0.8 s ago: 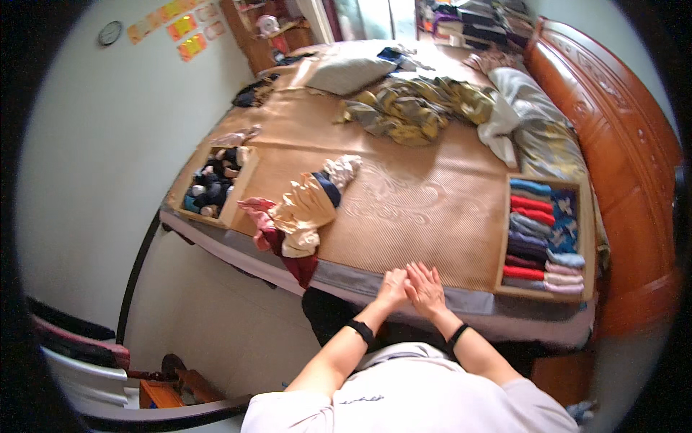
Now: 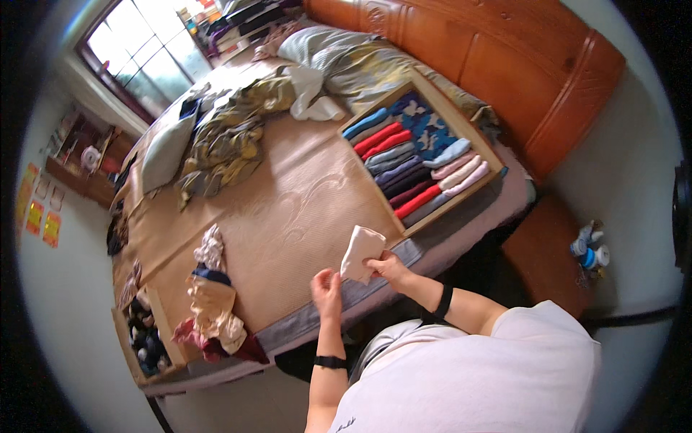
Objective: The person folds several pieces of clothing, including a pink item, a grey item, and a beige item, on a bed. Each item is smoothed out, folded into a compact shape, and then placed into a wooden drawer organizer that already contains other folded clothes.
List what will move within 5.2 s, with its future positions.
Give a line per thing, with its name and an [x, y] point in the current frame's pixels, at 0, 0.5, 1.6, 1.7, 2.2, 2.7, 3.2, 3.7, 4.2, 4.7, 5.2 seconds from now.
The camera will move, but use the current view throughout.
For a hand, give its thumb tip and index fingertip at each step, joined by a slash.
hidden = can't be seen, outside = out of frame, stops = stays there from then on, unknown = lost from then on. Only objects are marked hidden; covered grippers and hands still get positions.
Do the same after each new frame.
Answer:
folded pale pink garment: [362, 253] [369, 246] [370, 198] [392, 137] [435, 155] [441, 162] [443, 150] stops
beige satin underwear: [211, 302] [211, 302] [211, 302] [211, 302] [211, 302] [211, 302] [211, 302] [211, 302] [211, 308] [298, 290] [297, 264]
left hand: [337, 276]/[329, 271] [325, 285]/[312, 274] [323, 288]/[312, 276] unknown
right hand: [364, 263]/[361, 255] [385, 264]/[377, 240] [383, 205]/[378, 191] [407, 133]/[399, 131] [438, 158]/[440, 155] [436, 163]/[443, 166] [420, 176]/[422, 162] [343, 274]/[335, 260] [346, 272]/[336, 260] [348, 278]/[338, 261] [335, 230]/[334, 225]

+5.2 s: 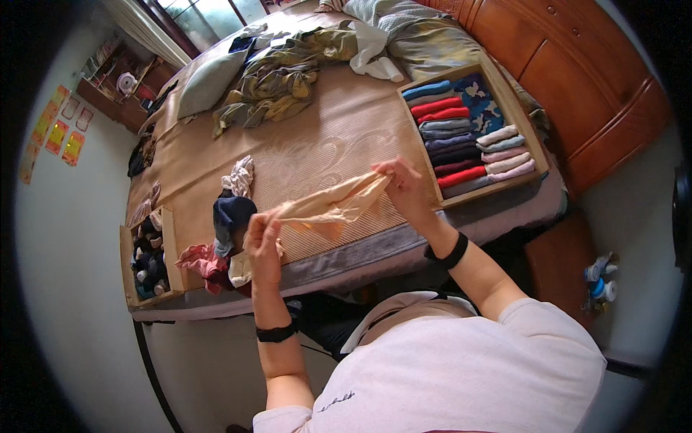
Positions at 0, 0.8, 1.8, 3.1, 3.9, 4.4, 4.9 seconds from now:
beige satin underwear: [332, 205] [347, 228] [353, 235] [356, 211] [355, 213] [356, 204] [356, 202]
left hand: [275, 223]/[276, 222] [324, 262]/[315, 269] [329, 258]/[322, 247] [344, 161]/[338, 143] [353, 271]/[354, 262] [332, 234]/[336, 237] [342, 236]/[335, 237]
right hand: [379, 180]/[379, 174] [405, 213]/[411, 193] [414, 257]/[406, 257] [401, 242]/[395, 237] [416, 238]/[410, 237] [404, 206]/[407, 215] [393, 200]/[395, 200]

